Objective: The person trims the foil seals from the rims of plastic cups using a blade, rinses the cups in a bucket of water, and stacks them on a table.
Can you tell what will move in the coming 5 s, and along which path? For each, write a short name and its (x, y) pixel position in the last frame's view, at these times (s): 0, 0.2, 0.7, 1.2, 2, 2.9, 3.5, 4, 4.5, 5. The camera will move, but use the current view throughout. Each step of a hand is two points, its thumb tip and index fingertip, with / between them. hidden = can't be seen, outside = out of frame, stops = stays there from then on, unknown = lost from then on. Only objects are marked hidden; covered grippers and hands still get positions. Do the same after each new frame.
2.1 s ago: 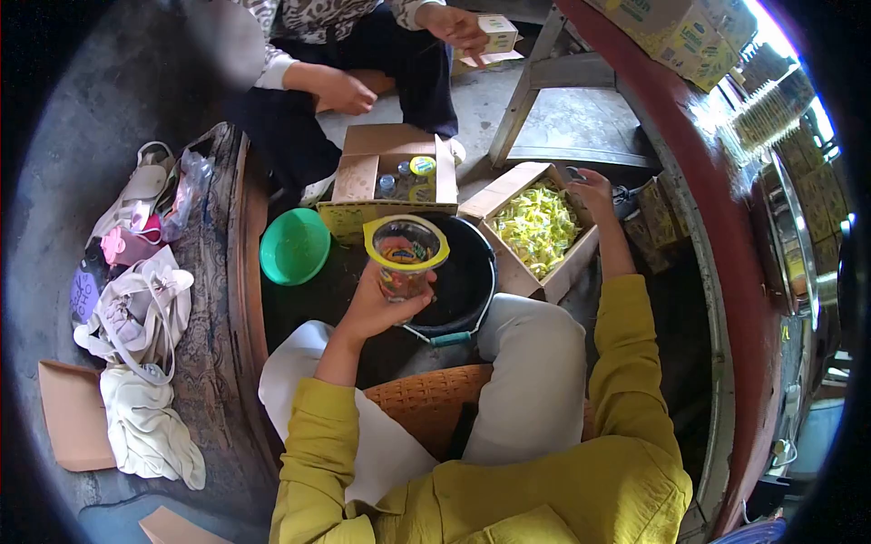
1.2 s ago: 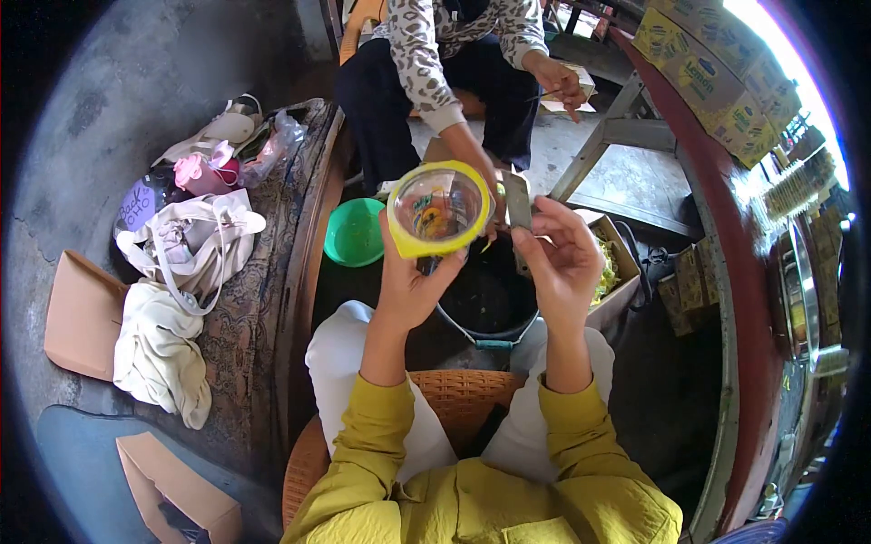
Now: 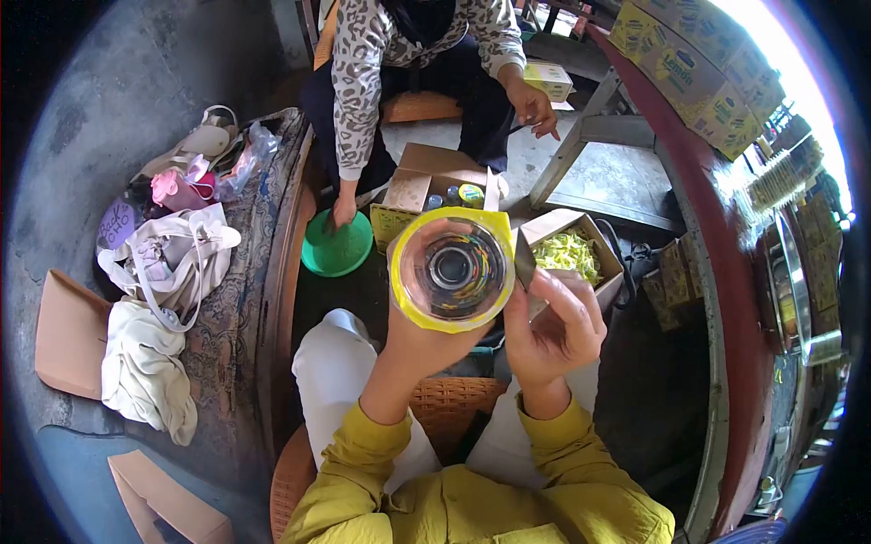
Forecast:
clear plastic cup with yellow rim: (452, 269) (453, 267) (444, 259) (441, 266) (454, 268) (473, 294) (444, 262) (470, 277) (460, 272) (470, 281)
flat metal blade: (524, 260) (548, 259) (532, 267) (529, 268) (521, 263) (526, 250) (523, 266) (531, 251) (532, 263) (535, 258)
left hand: (500, 297)/(443, 222) (495, 304)/(433, 219) (489, 294)/(429, 216) (483, 295)/(408, 229) (497, 294)/(423, 231) (500, 328)/(453, 246) (480, 304)/(439, 229) (498, 320)/(455, 241) (493, 317)/(450, 239) (498, 326)/(460, 243)
right hand: (515, 277)/(537, 269) (528, 277)/(557, 266) (517, 281)/(538, 272) (515, 285)/(537, 275) (513, 277)/(531, 268) (520, 273)/(539, 256) (515, 284)/(534, 272) (521, 275)/(540, 262) (525, 285)/(546, 270) (527, 280)/(547, 264)

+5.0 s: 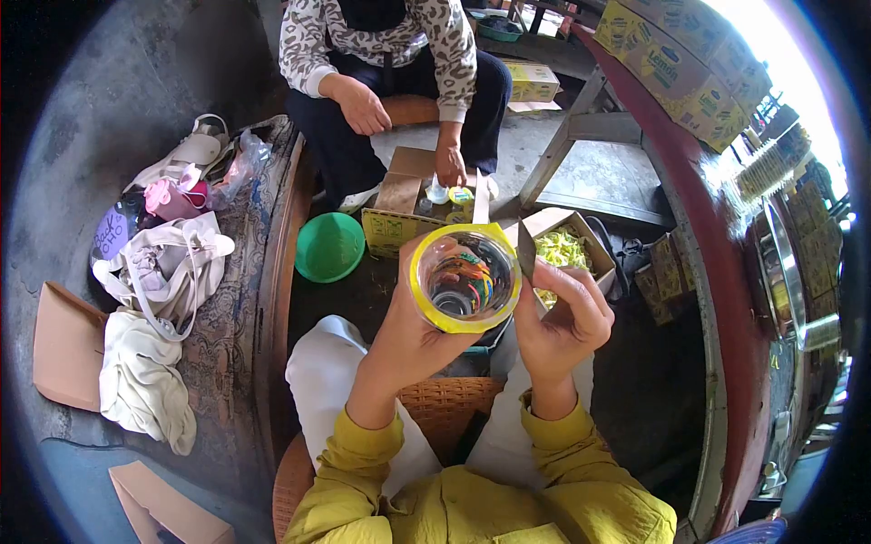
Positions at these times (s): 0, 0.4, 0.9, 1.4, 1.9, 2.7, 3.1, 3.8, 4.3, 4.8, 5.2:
clear plastic cup with yellow rim: (463, 279) (460, 275) (469, 282) (461, 272) (458, 278) (466, 296) (455, 301) (448, 263) (446, 269) (464, 282) (456, 279)
flat metal blade: (525, 253) (522, 261) (526, 254) (519, 260) (529, 259) (518, 261) (507, 267) (513, 255) (509, 259) (523, 253) (516, 258)
left hand: (492, 322)/(452, 241) (487, 315)/(443, 237) (493, 325)/(454, 243) (489, 314)/(445, 237) (493, 324)/(449, 242) (489, 346)/(466, 263) (481, 346)/(464, 259) (478, 300)/(437, 224) (484, 303)/(433, 231) (492, 317)/(452, 240) (489, 319)/(446, 238)
right hand: (518, 275)/(537, 258) (519, 281)/(536, 266) (524, 274)/(537, 262) (520, 277)/(530, 263) (527, 279)/(540, 264) (522, 281)/(531, 261) (517, 285)/(520, 266) (515, 273)/(532, 252) (509, 272)/(600, 235) (516, 275)/(610, 228) (514, 278)/(601, 235)

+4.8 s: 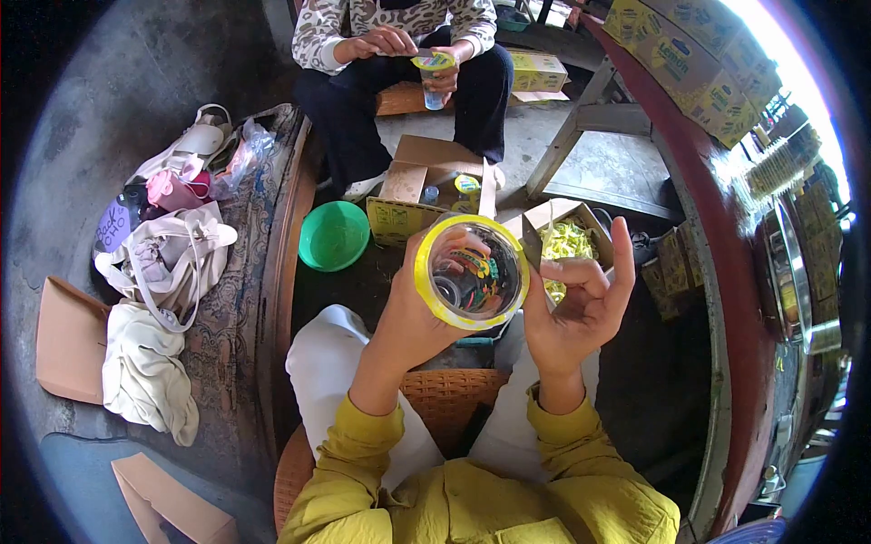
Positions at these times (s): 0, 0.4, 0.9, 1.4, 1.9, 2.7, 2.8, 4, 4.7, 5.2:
clear plastic cup with yellow rim: (470, 273) (461, 270) (459, 274) (469, 276) (468, 265) (455, 258) (455, 259) (485, 273) (474, 301) (459, 275)
flat metal blade: (531, 245) (524, 250) (526, 250) (537, 247) (535, 256) (527, 263) (526, 264) (548, 241) (526, 256) (529, 256)
left hand: (497, 310)/(458, 229) (494, 312)/(451, 228) (497, 324)/(462, 234) (497, 331)/(459, 238) (504, 314)/(464, 226) (498, 303)/(442, 217) (499, 303)/(441, 218) (512, 324)/(482, 235) (494, 356)/(494, 269) (501, 331)/(464, 238)
right hand: (524, 267)/(621, 221) (521, 270)/(612, 228) (522, 272)/(616, 220) (529, 276)/(625, 224) (528, 276)/(625, 245) (519, 286)/(610, 258) (516, 287)/(608, 257) (538, 268)/(618, 241) (525, 275)/(601, 230) (521, 284)/(610, 243)

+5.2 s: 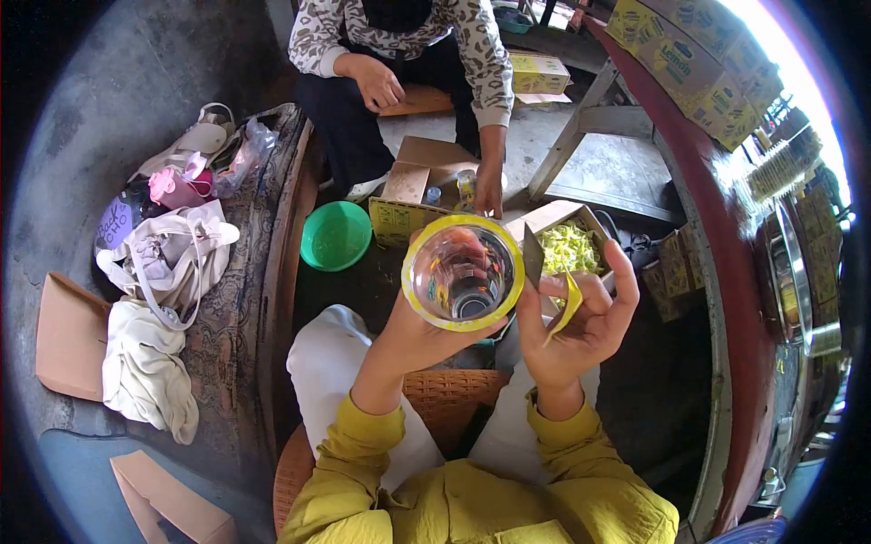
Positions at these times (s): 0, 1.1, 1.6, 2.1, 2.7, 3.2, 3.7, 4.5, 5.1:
clear plastic cup with yellow rim: (463, 275) (478, 295) (468, 266) (456, 260) (478, 284) (469, 286) (464, 286) (463, 279) (481, 294)
left hand: (503, 330)/(468, 237) (502, 352)/(492, 263) (508, 312)/(469, 226) (496, 304)/(453, 221) (504, 321)/(489, 252) (504, 323)/(484, 252) (496, 320)/(483, 259) (496, 329)/(460, 247) (504, 340)/(482, 252)
right hand: (525, 283)/(612, 244) (532, 276)/(610, 233) (527, 273)/(606, 252) (520, 272)/(598, 247) (532, 269)/(598, 237) (520, 278)/(595, 242) (520, 278)/(591, 239) (529, 284)/(608, 250) (531, 275)/(605, 243)

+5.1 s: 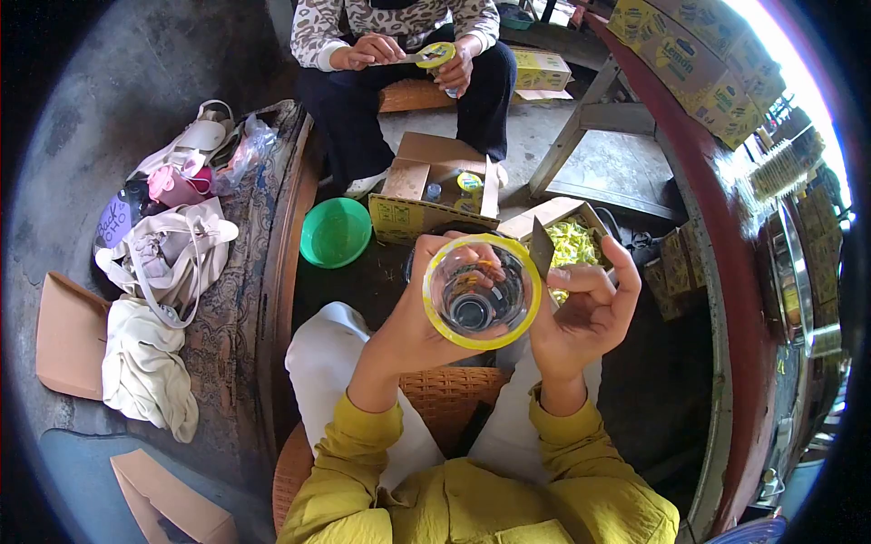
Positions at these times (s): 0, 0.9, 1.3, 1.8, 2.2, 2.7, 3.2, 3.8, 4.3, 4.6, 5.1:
clear plastic cup with yellow rim: (480, 292) (474, 270) (475, 286) (471, 286) (460, 286) (470, 283) (461, 259) (478, 280) (473, 294) (461, 286) (470, 275)
flat metal blade: (540, 248) (536, 249) (535, 251) (531, 249) (521, 256) (529, 249) (522, 258) (540, 248) (528, 258) (520, 259) (539, 250)
left hand: (504, 340)/(482, 250) (501, 319)/(477, 232) (500, 331)/(492, 259) (505, 325)/(490, 256) (497, 327)/(483, 258) (502, 328)/(470, 238) (503, 301)/(453, 213) (511, 319)/(485, 239) (504, 336)/(487, 251) (500, 324)/(470, 245) (504, 322)/(485, 240)
right hand: (531, 273)/(608, 242) (530, 275)/(602, 252) (530, 273)/(597, 235) (525, 275)/(594, 238) (517, 280)/(583, 238) (522, 274)/(593, 238) (517, 278)/(588, 251) (528, 274)/(604, 235) (522, 279)/(595, 232) (521, 278)/(585, 233) (537, 280)/(573, 247)

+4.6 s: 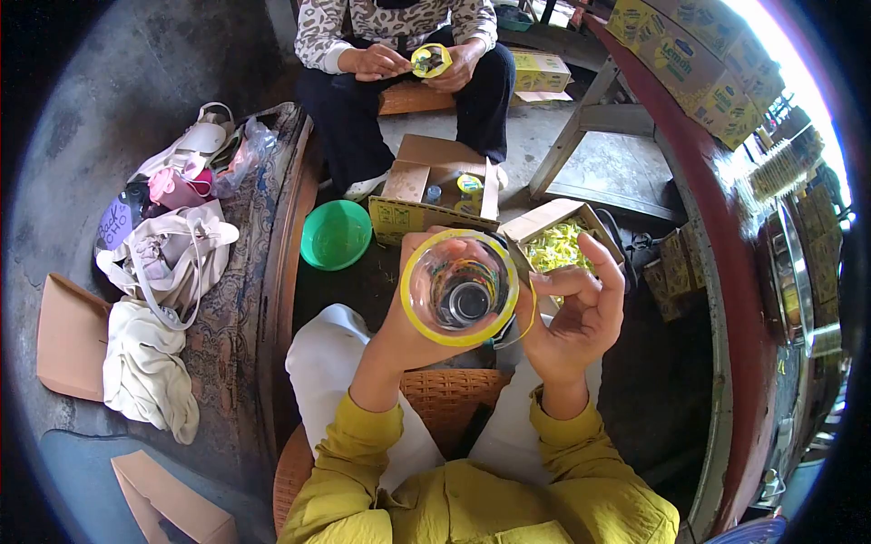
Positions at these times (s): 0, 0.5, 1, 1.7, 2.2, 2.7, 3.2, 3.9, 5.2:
clear plastic cup with yellow rim: (460, 288) (468, 278) (415, 241) (368, 231) (295, 248) (260, 251) (272, 241) (284, 239) (416, 244)
flat metal blade: (519, 261) (537, 252) (565, 195) hidden hidden hidden hidden hidden hidden
left hand: (499, 326)/(468, 247) (503, 324)/(483, 243) (443, 263)/(418, 210) (376, 233)/(358, 207) (294, 235)/(278, 222) (279, 248)/(252, 236) (293, 242)/(265, 231) (311, 243)/(279, 225) (436, 265)/(411, 218)
right hand: (519, 281)/(582, 235) (535, 282)/(570, 250) (563, 212)/(599, 182) (583, 254)/(582, 250) (398, 322)/(386, 315) (401, 351)/(394, 348) (399, 350)/(395, 349) (397, 352)/(395, 350) (571, 231)/(581, 221)

